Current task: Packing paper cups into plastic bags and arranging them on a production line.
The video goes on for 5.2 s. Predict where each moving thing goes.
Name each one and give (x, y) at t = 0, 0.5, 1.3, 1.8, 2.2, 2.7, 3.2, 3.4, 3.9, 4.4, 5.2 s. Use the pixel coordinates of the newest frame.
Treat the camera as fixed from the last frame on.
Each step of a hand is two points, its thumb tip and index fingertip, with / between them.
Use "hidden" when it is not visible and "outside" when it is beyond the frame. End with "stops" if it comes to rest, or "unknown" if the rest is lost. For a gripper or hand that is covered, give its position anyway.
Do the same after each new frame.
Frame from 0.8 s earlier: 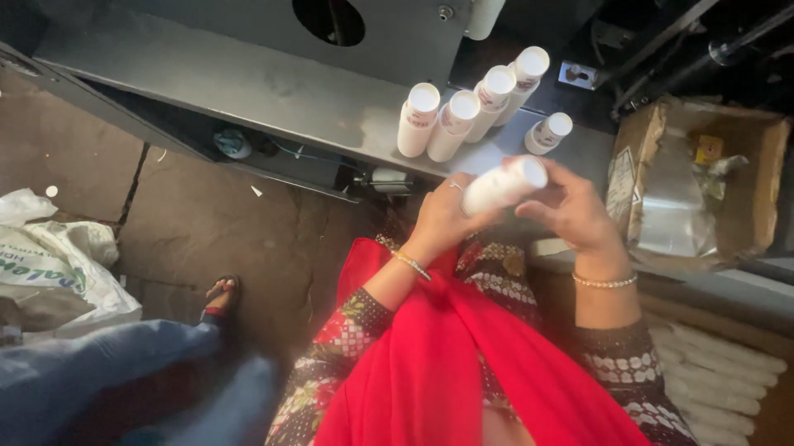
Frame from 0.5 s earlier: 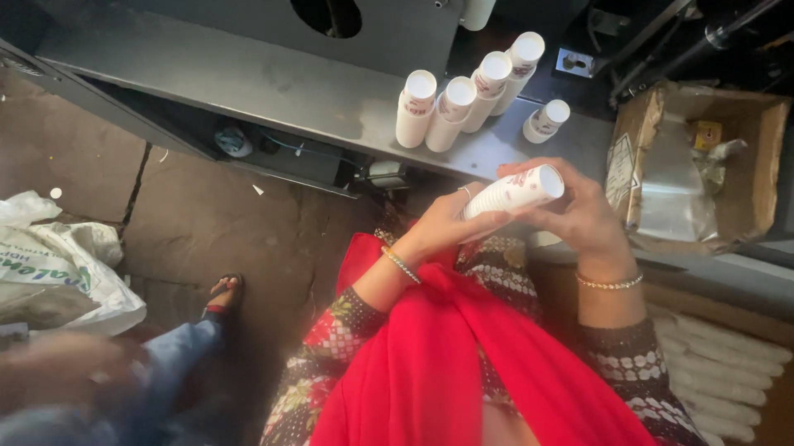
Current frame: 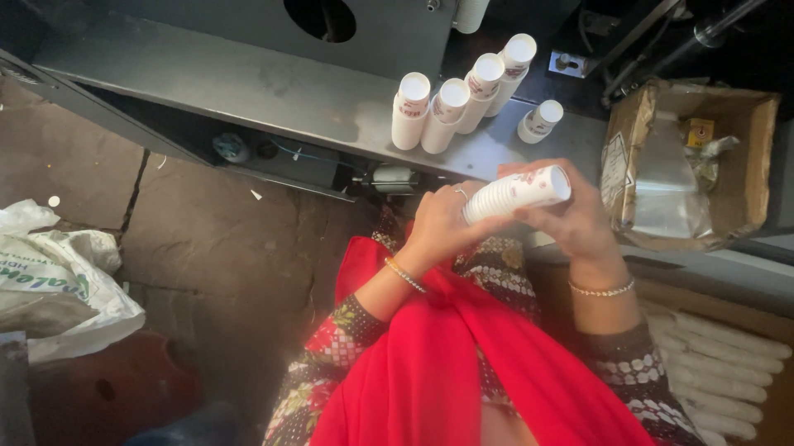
tall stack of white printed paper cups: (516, 193) (533, 180) (546, 179) (545, 193) (563, 191) (568, 192) (580, 193) (584, 192) (599, 192) (599, 183) (474, 129)
left hand: (507, 223)/(493, 196) (500, 217)/(492, 179) (495, 221)/(490, 173) (503, 224)/(488, 175) (500, 224)/(499, 181) (506, 227)/(501, 180) (512, 231)/(501, 181) (512, 223)/(498, 181) (508, 224)/(506, 178) (515, 225)/(504, 172) (413, 141)/(397, 111)
right hand: (519, 211)/(530, 171) (543, 194)/(552, 156) (552, 198)/(567, 153) (533, 211)/(559, 167) (554, 211)/(583, 161) (538, 219)/(559, 176) (550, 217)/(574, 174) (551, 213)/(579, 169) (563, 218)/(595, 172) (549, 207)/(577, 163) (460, 156)/(473, 131)

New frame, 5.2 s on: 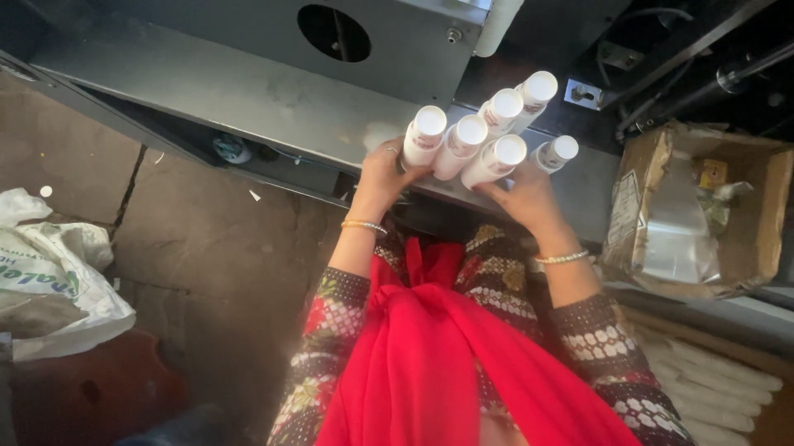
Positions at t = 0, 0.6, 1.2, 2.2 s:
tall stack of white printed paper cups: (494, 162) (480, 173) (497, 165) (506, 169)
short stack of white printed paper cups: (555, 154) (555, 154) (555, 154) (595, 126)
left hand: (429, 167)/(414, 136) (426, 173)/(419, 139) (420, 173)/(414, 144) (456, 199)/(453, 199)
right hand: (477, 187)/(491, 161) (473, 158)/(477, 143) (509, 172)/(520, 159) (574, 143)/(608, 105)

